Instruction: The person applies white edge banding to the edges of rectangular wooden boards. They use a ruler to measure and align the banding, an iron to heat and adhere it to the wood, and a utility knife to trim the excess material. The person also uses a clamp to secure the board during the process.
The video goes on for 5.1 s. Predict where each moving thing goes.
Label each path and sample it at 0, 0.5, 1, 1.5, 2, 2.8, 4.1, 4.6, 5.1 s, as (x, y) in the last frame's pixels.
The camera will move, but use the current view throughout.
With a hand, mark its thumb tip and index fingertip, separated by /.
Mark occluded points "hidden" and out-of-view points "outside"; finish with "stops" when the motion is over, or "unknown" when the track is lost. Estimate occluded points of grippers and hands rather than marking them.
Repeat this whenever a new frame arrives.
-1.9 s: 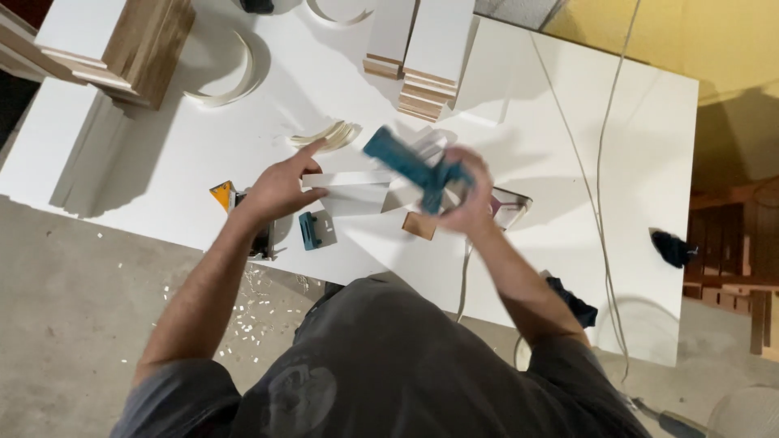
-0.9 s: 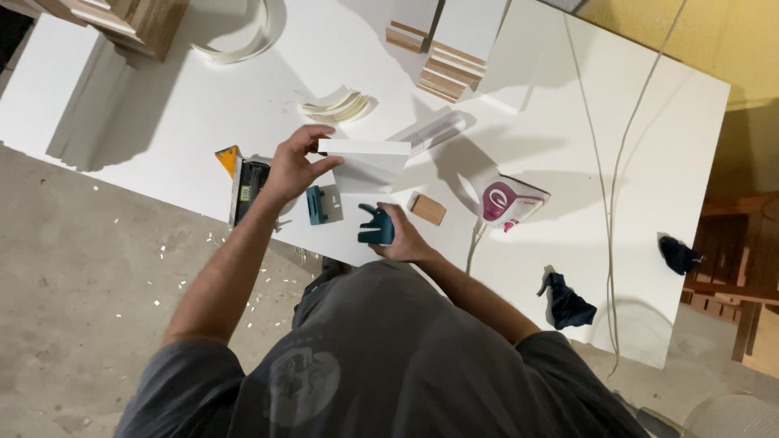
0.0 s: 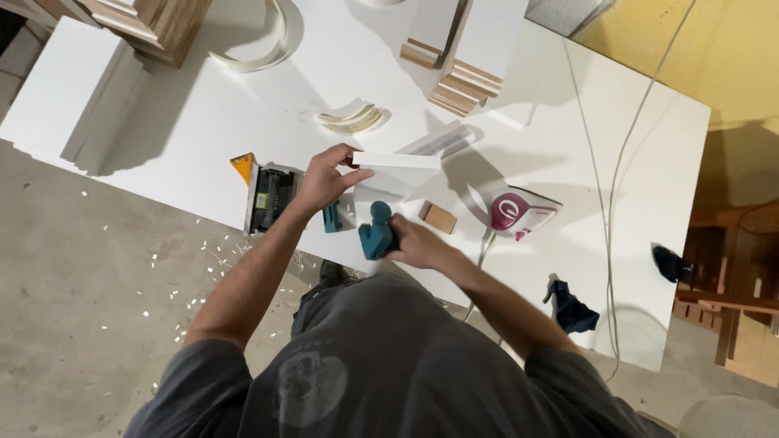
large teal end cutter: (377, 232) (363, 185) (358, 168) (366, 164) (363, 165) (287, 229) (241, 70) stops
white rectangular board: (396, 174) (395, 162) (390, 166) (394, 172) (399, 172) (392, 187) (452, 290) (402, 271) (379, 229)
left hand: (367, 174)/(359, 160) (368, 169)/(363, 159) (369, 176)/(363, 165) (361, 187)/(363, 167) (364, 130)/(354, 153) (266, 228)/(278, 196) (325, 174)/(335, 150) (326, 309)/(325, 303) (400, 262)/(408, 256)
right hand: (378, 260)/(386, 228) (378, 193)/(390, 189) (374, 177)/(380, 173) (389, 190)/(394, 162) (379, 187)/(387, 160) (405, 179)/(405, 169) (449, 354)/(454, 355) (391, 321)/(391, 323) (377, 273)/(376, 280)

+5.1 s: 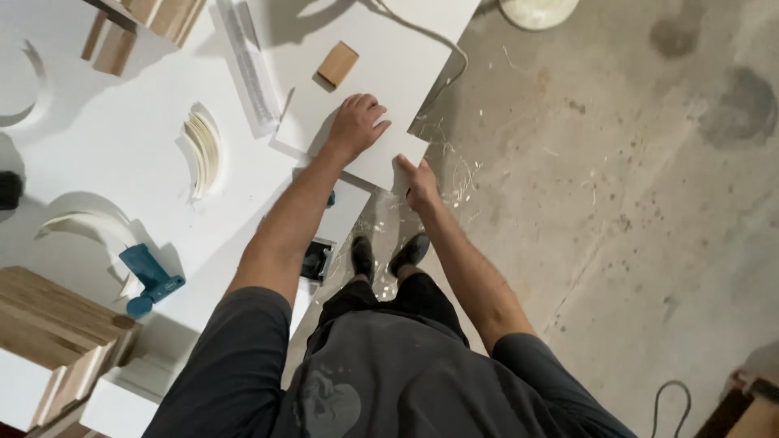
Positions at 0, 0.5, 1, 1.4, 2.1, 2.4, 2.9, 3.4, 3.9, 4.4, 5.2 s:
white rectangular board: (347, 140) (338, 134) (341, 131) stops
small teal edge trimmer: (330, 198) (363, 202) (395, 205) (395, 194) (469, 99) (324, 194) (314, 193) stops
black hand sander: (316, 260) (316, 260) (316, 260) (316, 260) (316, 260) (316, 260) (291, 252) (388, 216) (401, 182) (410, 161) (391, 198)
left hand: (389, 123)/(384, 111) (381, 119)/(370, 116) (386, 119)/(371, 115) (385, 117)/(369, 115) (384, 114)/(367, 114) (383, 114)/(367, 115) (385, 116)/(371, 116) (385, 112)/(371, 113) stops
right hand: (397, 152)/(404, 154) (308, 197)/(310, 193) (399, 205)/(401, 201) (397, 194)/(403, 193) (474, 92)/(474, 101) (323, 213)/(325, 195) (293, 264)/(301, 253) (402, 208)/(399, 213) (415, 174)/(419, 171) (425, 153)/(428, 152) (402, 188)/(400, 192)

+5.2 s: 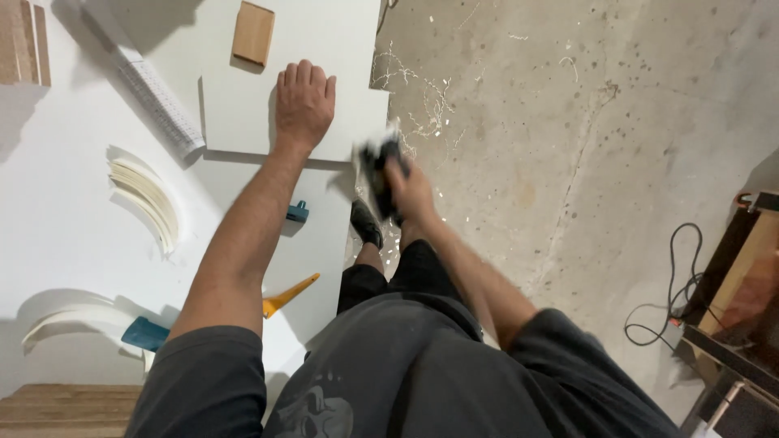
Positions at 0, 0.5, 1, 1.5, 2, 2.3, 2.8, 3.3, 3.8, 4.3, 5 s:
black hand sander: (381, 176) (312, 246) (312, 246) (312, 246) (312, 246) (312, 246) (312, 246) (312, 246) (342, 238) (387, 147) (380, 173)
yellow scraper: (287, 297) (282, 308) (342, 249) (377, 197) (382, 163) (402, 95) (401, 133) (283, 306) (284, 298) stops
right hand: (390, 162)/(387, 163) (266, 286)/(273, 284) (344, 255)/(346, 247) (377, 185)/(364, 192) (383, 150)/(368, 160) (399, 86)/(392, 108) (373, 145)/(385, 132) (292, 299)/(277, 295) (352, 249)/(351, 232) (397, 133)/(395, 139) (387, 161)/(386, 157)

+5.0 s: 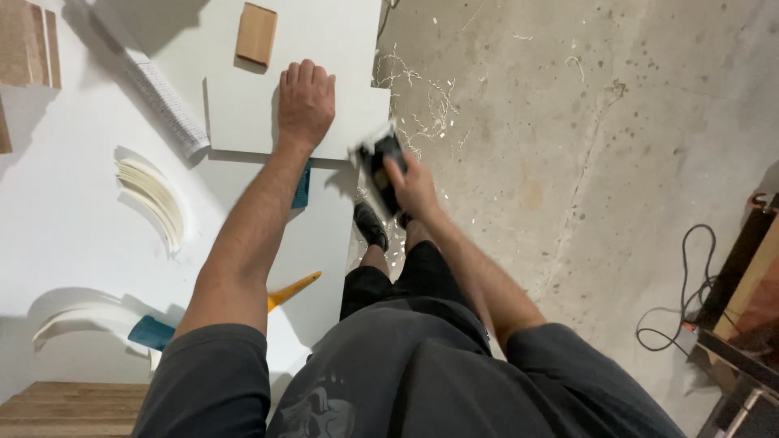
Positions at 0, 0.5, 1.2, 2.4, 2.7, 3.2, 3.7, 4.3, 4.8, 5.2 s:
white rectangular board: (298, 118) (298, 117) (296, 122) (299, 123) (305, 126) (333, 91) (319, 117) (299, 132) stops
small teal edge trimmer: (301, 185) (301, 185) (301, 185) (301, 185) (301, 185) (301, 185) (301, 185) (298, 190) (361, 204) (402, 171)
black hand sander: (382, 173) (382, 113) (331, 265) stops
left hand: (332, 77)/(321, 83) (332, 77)/(321, 85) (329, 79)/(320, 86) (331, 80)/(321, 89) (366, 131)/(344, 95) (346, 96)/(339, 90) (354, 88)/(331, 86) (333, 109)/(316, 99) (328, 99)/(313, 97) (347, 101)/(331, 101)
right hand: (388, 161)/(388, 158) (383, 96)/(387, 103) (377, 156)/(392, 153) (400, 74)/(398, 109) (381, 122)/(378, 128) (466, 128)/(476, 73) (387, 136)/(384, 127) (282, 212)/(314, 189) (370, 212)/(360, 200) (404, 183)/(405, 175)

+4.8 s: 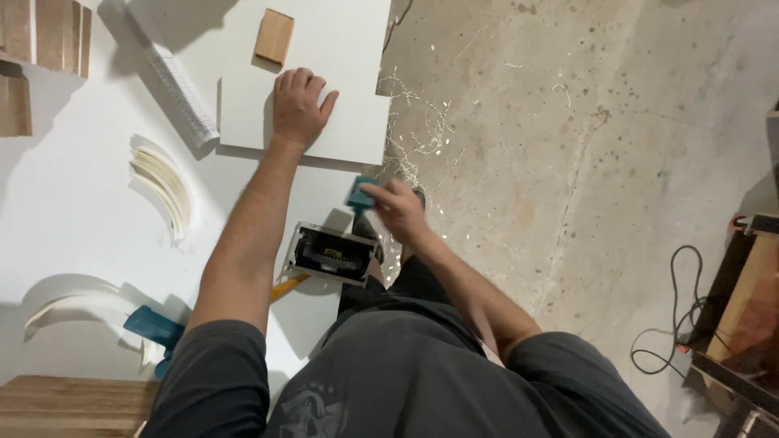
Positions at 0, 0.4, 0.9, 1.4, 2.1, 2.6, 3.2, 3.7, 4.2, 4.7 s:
small teal edge trimmer: (363, 193) (404, 162) (387, 171) (389, 148) (401, 159) (262, 182) stops
black hand sander: (332, 254) (332, 254) (332, 254) (332, 254) (332, 254) (331, 251) (386, 197) (387, 171) (390, 119) (383, 182)
left hand: (335, 90)/(321, 88) (353, 94)/(338, 93) (354, 93)/(337, 90) (354, 92)/(337, 95) (351, 90)/(336, 93) stops
right hand: (371, 202)/(362, 188) (404, 174)/(405, 166) (388, 171)/(389, 167) (385, 149)/(392, 138) (400, 176)/(401, 159) (311, 277)/(325, 248) (394, 178)/(392, 184) (395, 151)/(392, 157) (398, 97)/(398, 105) (389, 163)/(392, 175)

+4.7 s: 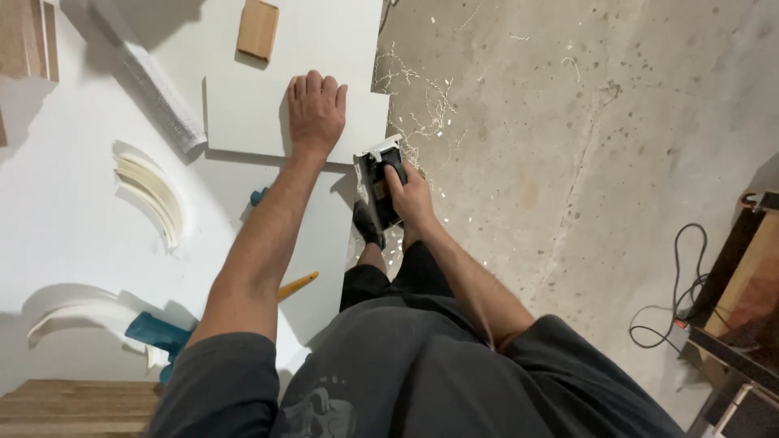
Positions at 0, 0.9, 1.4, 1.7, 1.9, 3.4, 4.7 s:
black hand sander: (382, 186) (343, 242) (338, 235) (338, 235) (338, 235) (341, 236) (386, 153)
yellow scraper: (295, 286) (295, 286) (293, 296) (386, 198) (379, 191) (302, 296) (302, 296)
right hand: (388, 167)/(392, 177) (320, 256)/(338, 248) (308, 297)/(306, 295) (382, 198)/(376, 204) (375, 189)/(367, 193) (319, 263)/(309, 236) (390, 142)/(389, 145)

